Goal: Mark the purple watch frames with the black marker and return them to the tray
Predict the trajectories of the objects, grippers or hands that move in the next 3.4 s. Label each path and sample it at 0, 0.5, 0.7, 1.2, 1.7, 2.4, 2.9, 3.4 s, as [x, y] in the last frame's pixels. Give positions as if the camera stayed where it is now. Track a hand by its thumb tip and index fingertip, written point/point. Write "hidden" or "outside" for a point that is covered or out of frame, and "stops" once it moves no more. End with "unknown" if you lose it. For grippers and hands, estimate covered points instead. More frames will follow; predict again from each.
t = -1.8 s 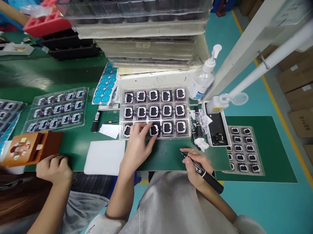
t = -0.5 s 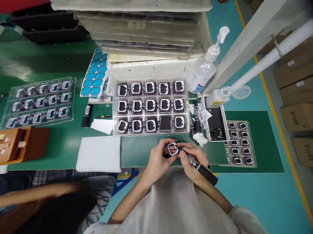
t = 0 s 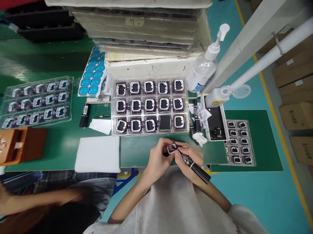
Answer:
black marker: [194, 167] [192, 166] [188, 168] [187, 167] [186, 170] [191, 169] stops

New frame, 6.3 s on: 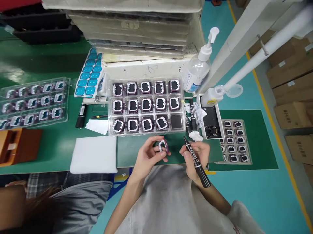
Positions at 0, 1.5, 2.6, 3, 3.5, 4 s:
black marker: [198, 164] [190, 162] [189, 162] [189, 162] [191, 162] [192, 169]
left hand: [167, 152]/[163, 139] [170, 150]/[170, 142] stops
right hand: [185, 151]/[190, 145] [175, 148]/[176, 154] [175, 148]/[177, 155] [175, 148]/[177, 154] [175, 149]/[178, 155] [176, 155]/[178, 161]

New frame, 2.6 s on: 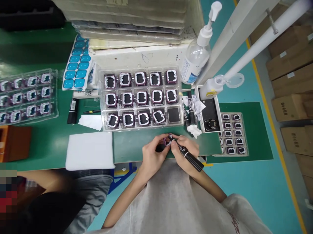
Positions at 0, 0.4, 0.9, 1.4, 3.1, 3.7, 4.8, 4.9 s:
black marker: [188, 155] [188, 156] [189, 156] [191, 162] [202, 162] [203, 159] [200, 157] [200, 157]
purple watch frame: [166, 141] [166, 141] [167, 140] [166, 140] [169, 138] [175, 115] stops
purple watch frame: [112, 99] [112, 99] [112, 99] [112, 99] [112, 99] [112, 99] [109, 102] [100, 104]
left hand: [169, 144]/[168, 136] [169, 144]/[168, 136] [171, 145]/[167, 135] [170, 145]/[166, 137] [173, 142]/[169, 130] [167, 117]/[170, 106] [113, 106]/[107, 110] [112, 111]/[103, 114]
right hand: [173, 142]/[175, 149] [173, 142]/[175, 148] [173, 143]/[176, 149] [174, 149]/[177, 155] [186, 147]/[192, 150] [191, 144]/[196, 148] [187, 144]/[192, 148] [188, 145]/[192, 148]

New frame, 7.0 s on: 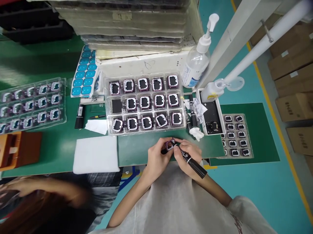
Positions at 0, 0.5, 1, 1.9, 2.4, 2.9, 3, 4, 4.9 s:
black marker: [191, 162] [189, 163] [190, 163] [196, 162] [199, 162] [200, 161] [200, 161] [193, 163] [194, 162]
purple watch frame: [170, 146] [170, 145] [170, 145] [128, 122] [122, 113] [116, 106] stops
purple watch frame: [131, 103] [131, 103] [131, 103] [131, 103] [131, 103] [143, 128] [160, 141] [170, 145] [170, 146]
left hand: [173, 147]/[172, 141] [173, 147]/[171, 141] [174, 148]/[171, 140] [138, 125]/[128, 112] [136, 109]/[134, 108] [154, 135]/[145, 127] [173, 149]/[165, 135] [174, 148]/[171, 140] [173, 147]/[172, 140]

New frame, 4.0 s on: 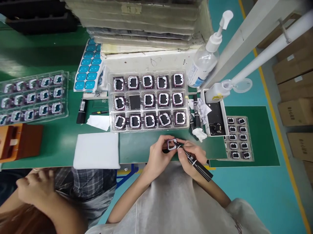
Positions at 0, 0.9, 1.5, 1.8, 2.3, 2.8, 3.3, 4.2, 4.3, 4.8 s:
black marker: [196, 164] [196, 163] [195, 166] [194, 166] [193, 165] [198, 167] [199, 167] [203, 164] stops
purple watch frame: [172, 145] [172, 146] [172, 147] [172, 146] [171, 145] [171, 145] [170, 145] [134, 100] stops
left hand: [176, 148]/[173, 140] [174, 147]/[174, 140] [174, 148]/[173, 141] [174, 147]/[173, 140] [175, 148]/[172, 139] [179, 150]/[171, 139] [176, 149]/[170, 140] [142, 102]/[137, 92] [150, 104]/[147, 99] [153, 110]/[154, 111]
right hand: [179, 149]/[182, 153] [180, 148]/[182, 153] [179, 149]/[180, 157] [179, 149]/[180, 155] [178, 149]/[180, 156] [182, 151]/[185, 157] [182, 153]/[185, 159] [189, 151]/[194, 154] stops

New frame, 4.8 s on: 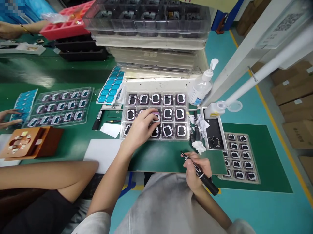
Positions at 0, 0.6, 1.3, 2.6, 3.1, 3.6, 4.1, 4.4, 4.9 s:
black marker: [201, 174] [197, 173] [195, 170] [193, 173] [191, 172] [195, 173] [202, 175] stops
purple watch frame: [155, 116] [174, 151] [175, 153] [175, 154] [175, 153] [174, 152] [169, 146] [156, 114] hidden
left hand: [158, 122]/[158, 123] [178, 158]/[176, 146] [175, 157]/[177, 147] [175, 157]/[177, 148] [175, 157]/[177, 148] [179, 158]/[176, 147] [172, 151]/[170, 138] [157, 119]/[159, 108] [169, 122]/[168, 121]
right hand: [188, 161]/[193, 164] [184, 159]/[187, 162] [181, 155]/[183, 160] [180, 156]/[181, 163] [180, 156]/[180, 162] [181, 156]/[183, 162] [189, 161]/[193, 163] stops

